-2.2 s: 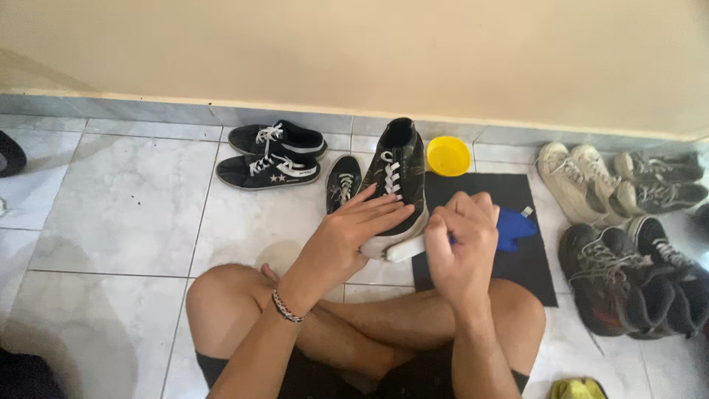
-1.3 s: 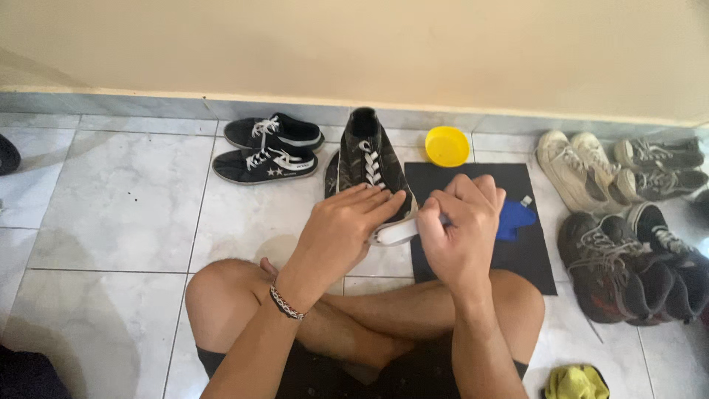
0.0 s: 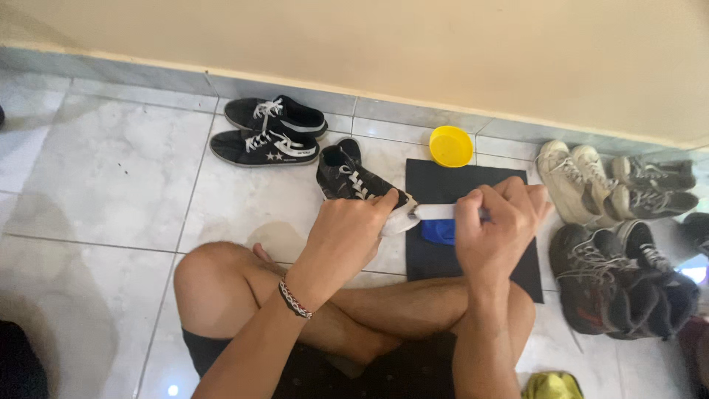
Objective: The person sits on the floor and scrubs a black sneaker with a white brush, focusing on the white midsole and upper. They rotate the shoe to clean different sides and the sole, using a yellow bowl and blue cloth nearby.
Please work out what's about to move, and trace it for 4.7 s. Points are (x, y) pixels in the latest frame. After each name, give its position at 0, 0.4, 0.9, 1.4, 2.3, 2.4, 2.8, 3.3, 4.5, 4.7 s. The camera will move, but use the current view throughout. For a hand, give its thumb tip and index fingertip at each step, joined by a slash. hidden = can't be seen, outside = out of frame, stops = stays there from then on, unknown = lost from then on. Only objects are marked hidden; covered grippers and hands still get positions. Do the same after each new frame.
black sneaker with lettered white midsole: (360, 191) (375, 189) (391, 209) (372, 203) (366, 203) (366, 204) (371, 206) (374, 208) (353, 195) (368, 196)
white scrubbing brush: (448, 212) (432, 226) (426, 241) (439, 216) (440, 225) (478, 193) (445, 220) (453, 210) (447, 215) (459, 215)
left hand: (368, 233)/(393, 203) (386, 231)/(407, 198) (411, 236)/(415, 201) (404, 237)/(413, 194) (401, 234)/(409, 196) (404, 228)/(411, 195) (409, 231)/(413, 195) (410, 231)/(419, 199) (406, 231)/(415, 203) (412, 224)/(415, 203)
right hand: (476, 200)/(472, 227) (457, 209)/(455, 235) (450, 220)/(452, 244) (474, 198)/(463, 205) (461, 198)/(456, 223) (509, 173)/(495, 200) (472, 194)/(462, 223) (492, 187)/(475, 211) (474, 194)/(471, 213) (493, 188)/(483, 210)

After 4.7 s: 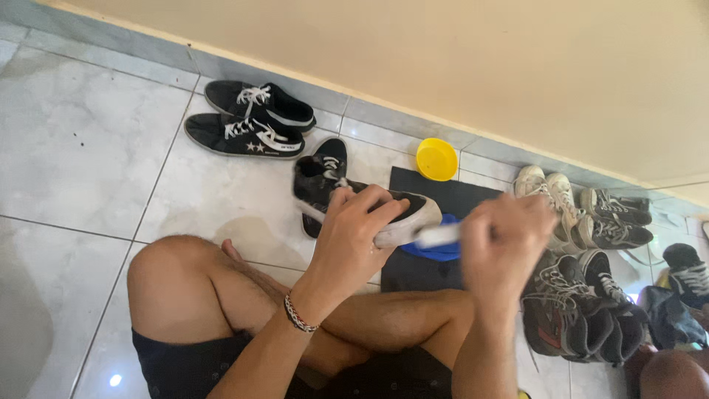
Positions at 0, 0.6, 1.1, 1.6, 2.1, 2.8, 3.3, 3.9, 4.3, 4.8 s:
black sneaker with lettered white midsole: (360, 203) (371, 203) (386, 210) (400, 218) (397, 219) (389, 221) (378, 222) (361, 222) stops
white scrubbing brush: (452, 234) (478, 219) (469, 228) (465, 237) (458, 229) (432, 228) (432, 228) (422, 224) (420, 229) (418, 231)
left hand: (403, 237)/(410, 216) (401, 238)/(417, 215) (402, 245)/(417, 218) (397, 253)/(416, 221) (403, 240)/(400, 219) (387, 245)/(380, 226) (370, 242)/(360, 215) (346, 230)/(325, 194) (335, 230)/(314, 193) (328, 237)/(302, 191)
right hand: (490, 211)/(477, 231) (507, 203)/(492, 230) (496, 210)/(482, 244) (490, 221)/(478, 252) (492, 214)/(465, 246) (461, 211)/(439, 241) (455, 214)/(435, 245) (447, 212)/(437, 246) (440, 223)/(426, 253) (438, 226)/(422, 257)

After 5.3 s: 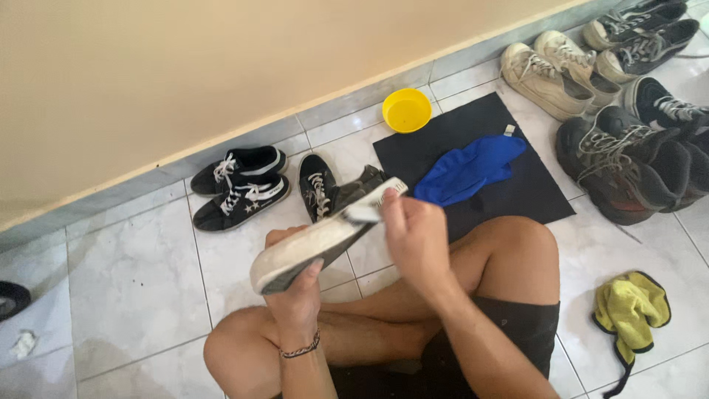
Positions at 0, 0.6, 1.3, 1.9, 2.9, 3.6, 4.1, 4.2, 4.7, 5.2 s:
black sneaker with lettered white midsole: (330, 229) (335, 238) (313, 224) (315, 224) (291, 225) (319, 219) (357, 196) (361, 191) (345, 172) (345, 166)
white scrubbing brush: (377, 215) (379, 220) (405, 197) (379, 206) (372, 198) (437, 149) (461, 121) (456, 122) (376, 191) (370, 197)
left hand: (317, 266)/(295, 241) (315, 283)/(307, 263) (280, 266)/(251, 236) (280, 261)/(248, 234) (259, 271)/(223, 240) (274, 279)/(261, 234) (327, 259)/(313, 224) (325, 255)/(316, 228) (317, 245)/(310, 220) (315, 241)/(310, 221)
right hand: (389, 196)/(399, 239) (396, 201)/(411, 244) (420, 180)/(438, 219) (396, 192)/(397, 220) (397, 187)/(399, 213) (404, 167)/(414, 172) (400, 159)/(436, 144) (404, 155)/(436, 143) (386, 190)/(396, 203) (379, 198)/(386, 210)

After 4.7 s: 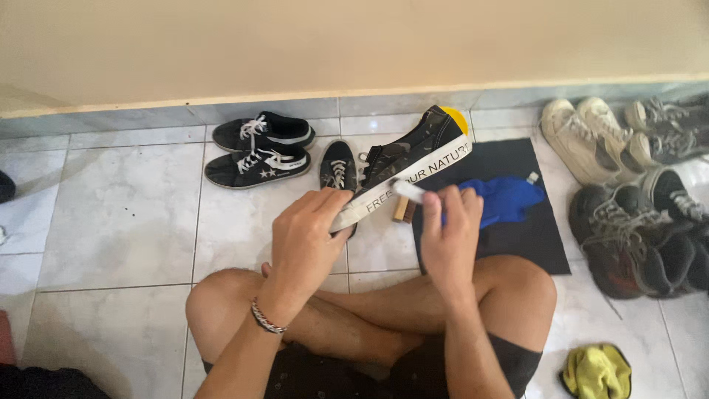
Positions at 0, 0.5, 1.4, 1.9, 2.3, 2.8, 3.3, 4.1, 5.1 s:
black sneaker with lettered white midsole: (401, 168) (406, 163) (394, 158) (399, 160) (392, 161) (386, 165) (383, 170) (403, 192) (396, 210)
white scrubbing brush: (421, 196) (414, 200) (454, 170) (425, 185) (413, 189) (474, 141) (447, 170) (487, 188) (483, 203)
left hand: (349, 230)/(353, 203) (349, 224)/(355, 204) (347, 222)/(344, 203) (348, 223)/(343, 205) (344, 223)/(343, 206) (336, 222)/(334, 207) (334, 230)/(332, 220) (364, 248)/(350, 232) (392, 237)/(392, 201)
right hand: (433, 199)/(435, 214) (424, 203)/(426, 218) (467, 174)/(469, 190) (436, 189)/(437, 208) (419, 190)/(432, 207) (496, 142)/(491, 169) (465, 169)/(460, 195) (408, 208)/(453, 195) (518, 175)/(515, 213)

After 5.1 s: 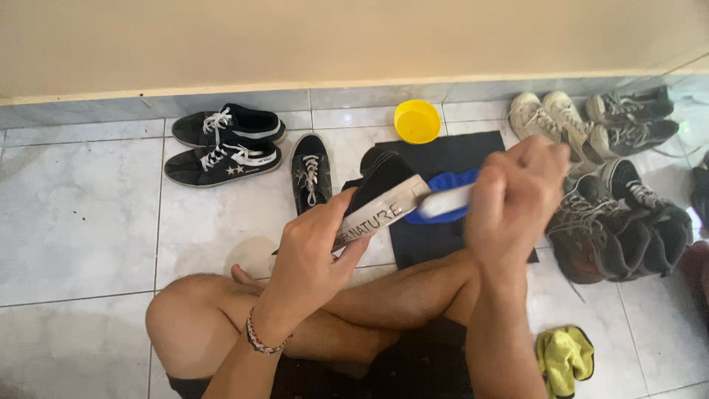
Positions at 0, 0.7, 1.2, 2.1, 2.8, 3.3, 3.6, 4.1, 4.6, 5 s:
black sneaker with lettered white midsole: (368, 208) (363, 211) (361, 212) (335, 219) (332, 220) (331, 216) (338, 216) (354, 206) (355, 216) (365, 222)
white scrubbing brush: (456, 198) (456, 193) (429, 212) (445, 192) (430, 196) (414, 209) (417, 220) (441, 191) (417, 212) (440, 227)
left hand: (365, 237)/(363, 200) (361, 239)/(362, 203) (358, 240)/(360, 204) (348, 237)/(362, 207) (346, 236)/(362, 207) (350, 247)/(365, 207) (359, 240)/(369, 207) (363, 249)/(349, 205) (377, 253)/(358, 197) (372, 261)/(367, 212)
right hand: (491, 168)/(488, 207) (486, 171)/(489, 202) (455, 182)/(454, 208) (479, 172)/(482, 189) (463, 176)/(465, 192) (420, 202)/(434, 221) (430, 203)/(437, 223) (460, 179)/(429, 216) (438, 198)/(423, 233) (461, 203)/(468, 238)

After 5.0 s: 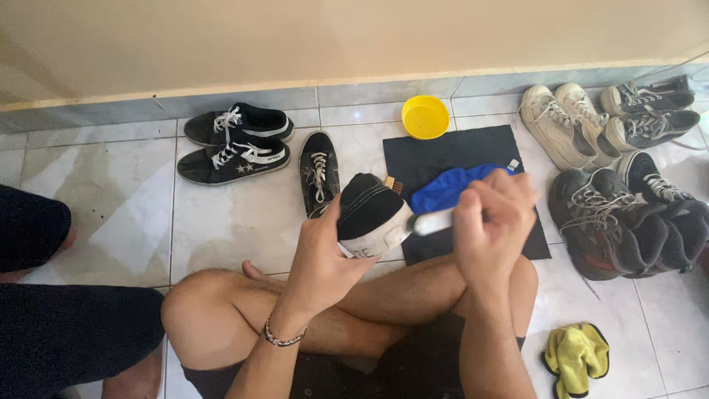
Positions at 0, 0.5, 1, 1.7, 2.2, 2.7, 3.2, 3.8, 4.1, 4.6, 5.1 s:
black sneaker with lettered white midsole: (370, 216) (378, 216) (375, 220) (350, 224) (334, 227) (332, 226) (337, 214) (341, 195) (339, 193) (330, 193) (319, 190)
white scrubbing brush: (445, 221) (415, 254) (424, 247) (452, 209) (406, 255) (409, 258) (411, 225) (408, 211) (385, 194) (389, 204) (393, 207)
left hand: (377, 255)/(373, 206) (383, 253)/(380, 203) (383, 260)/(380, 212) (337, 256)/(323, 220) (308, 261)/(292, 216) (304, 253)/(297, 211) (307, 239)/(300, 195) (316, 215)/(317, 177) (316, 207)/(319, 174) (297, 204)/(298, 161) (276, 197)/(280, 156)
right hand: (466, 196)/(474, 231) (439, 217)/(446, 244) (454, 211)/(452, 240) (479, 204)/(446, 207) (412, 262)/(420, 247) (427, 275)/(416, 256) (429, 243)/(422, 226) (424, 228)/(417, 210) (402, 211)/(396, 198) (405, 222)/(400, 211) (407, 224)/(402, 215)

